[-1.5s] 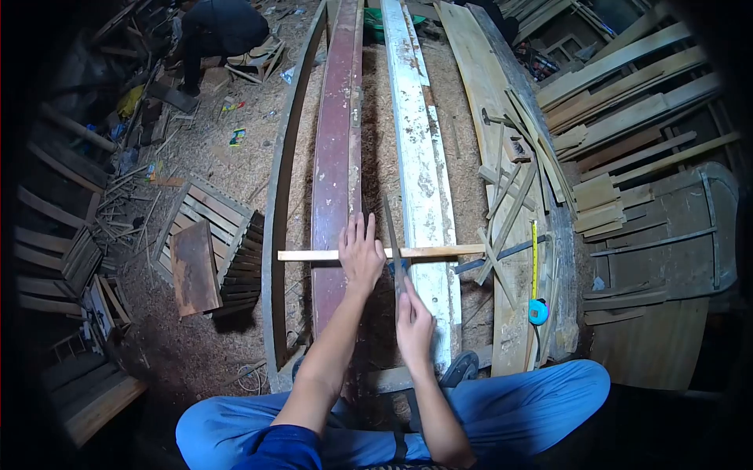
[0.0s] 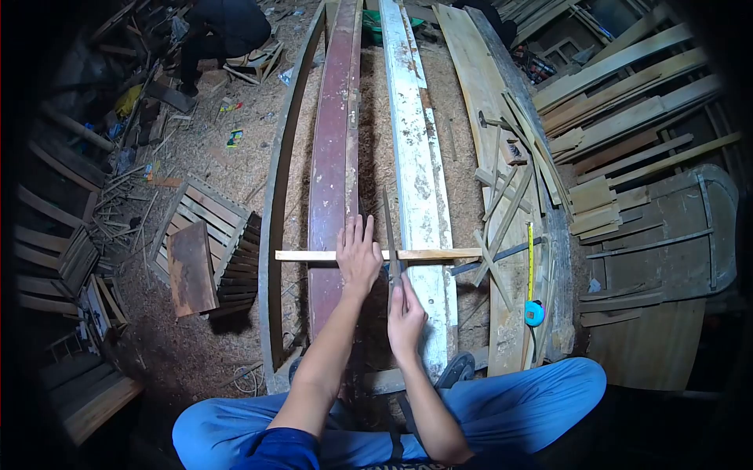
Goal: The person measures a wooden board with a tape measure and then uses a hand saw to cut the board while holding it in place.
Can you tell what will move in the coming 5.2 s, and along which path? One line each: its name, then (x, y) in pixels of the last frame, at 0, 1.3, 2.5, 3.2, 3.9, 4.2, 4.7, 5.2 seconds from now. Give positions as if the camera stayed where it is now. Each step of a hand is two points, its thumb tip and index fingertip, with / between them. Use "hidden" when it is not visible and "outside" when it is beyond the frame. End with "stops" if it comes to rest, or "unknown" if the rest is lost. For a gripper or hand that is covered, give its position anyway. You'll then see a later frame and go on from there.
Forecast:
short light wooden board: (385, 255) (385, 270) (369, 257) (372, 270) stops
hand saw: (393, 249) (415, 273) (380, 269) (378, 273) (382, 280) (380, 280) (379, 284) (380, 277)
left hand: (373, 241)/(368, 215) (382, 276)/(373, 249) (359, 247)/(357, 238) (365, 255)/(360, 248) stops
right hand: (399, 290)/(404, 278) (420, 329)/(430, 313) (389, 313)/(395, 299) (384, 315)/(389, 301) (381, 323)/(387, 311) stops

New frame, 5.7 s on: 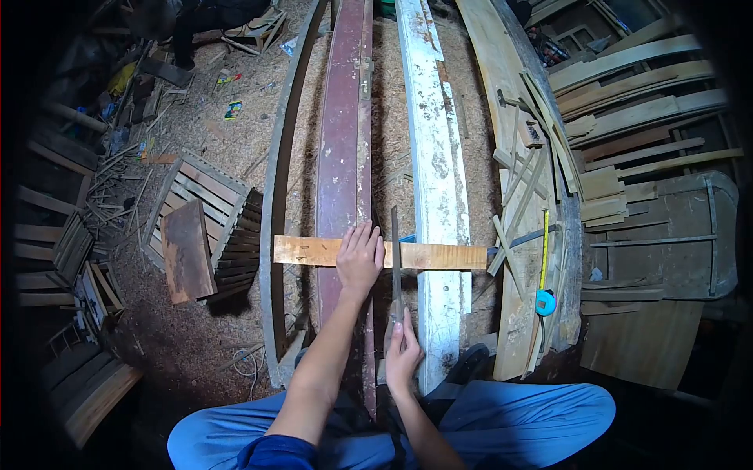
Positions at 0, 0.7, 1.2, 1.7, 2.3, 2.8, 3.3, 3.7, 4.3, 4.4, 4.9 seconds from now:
hand saw: (397, 275) (396, 267) (392, 265) (395, 272) (396, 249) (396, 261) (395, 254) (396, 260) (394, 258) stops
right hand: (398, 320)/(405, 305) (398, 314)/(406, 300) (393, 312)/(402, 297) (395, 320)/(402, 307) (399, 297)/(407, 281) (398, 304)/(406, 288) (394, 304)/(403, 288) (395, 306)/(404, 292) (393, 303)/(403, 287) stops

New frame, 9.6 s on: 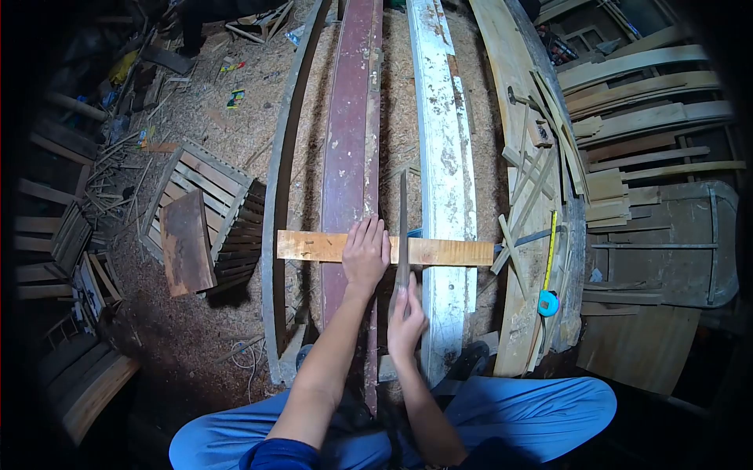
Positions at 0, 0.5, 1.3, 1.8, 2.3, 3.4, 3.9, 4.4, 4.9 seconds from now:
hand saw: (404, 241) (404, 265) (404, 257) (406, 235) (404, 266) (403, 265) (404, 248) (404, 245) (405, 258)
right hand: (403, 292)/(413, 275) (404, 308)/(415, 291) (403, 303)/(413, 286) (405, 283)/(414, 268) (404, 313)/(412, 298) (405, 308)/(414, 290) (407, 297)/(415, 281) stops

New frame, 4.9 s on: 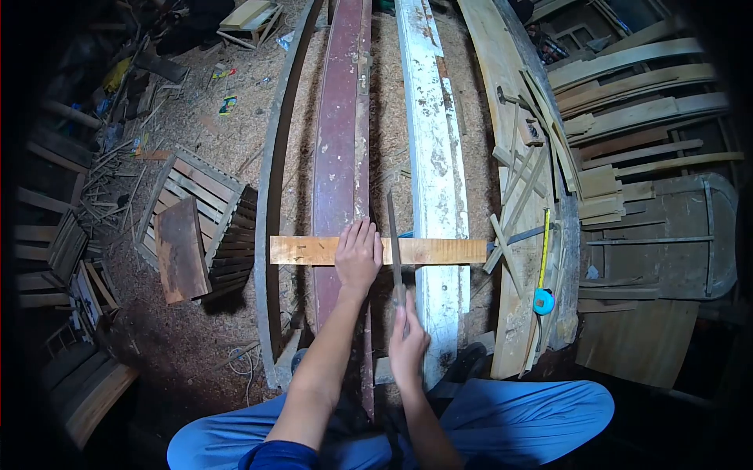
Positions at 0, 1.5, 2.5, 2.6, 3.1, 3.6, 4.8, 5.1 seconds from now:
hand saw: (397, 260) (396, 249) (396, 241) (396, 265) (396, 260) (397, 247) (397, 256) (398, 239)

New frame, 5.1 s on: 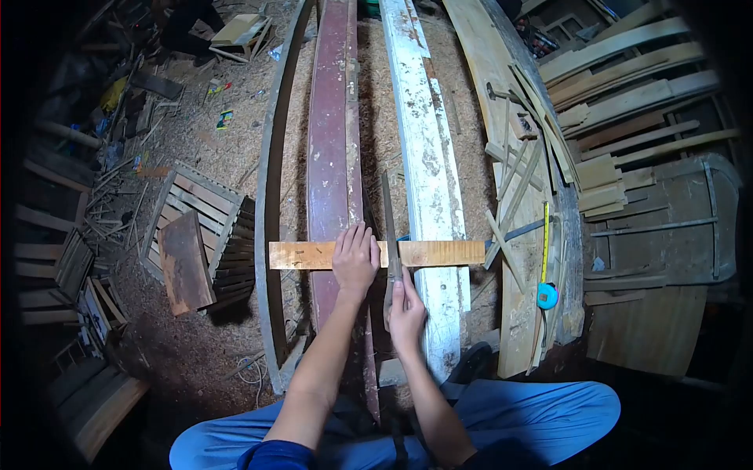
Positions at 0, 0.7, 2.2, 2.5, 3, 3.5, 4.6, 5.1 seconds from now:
hand saw: (392, 240) (393, 274) (400, 273) (391, 255) (400, 271) (396, 256) (393, 269) (403, 264)
left hand: (371, 235)/(367, 226) (371, 231)/(368, 223) (359, 241)/(354, 221) (358, 242)/(353, 222) (359, 238)/(350, 217) stops
right hand: (398, 291)/(405, 275) (397, 324)/(404, 308) (409, 305)/(416, 285) (398, 290)/(406, 273) (405, 304)/(415, 283) (404, 298)/(409, 284) (401, 308)/(409, 289) (414, 306)/(423, 288)

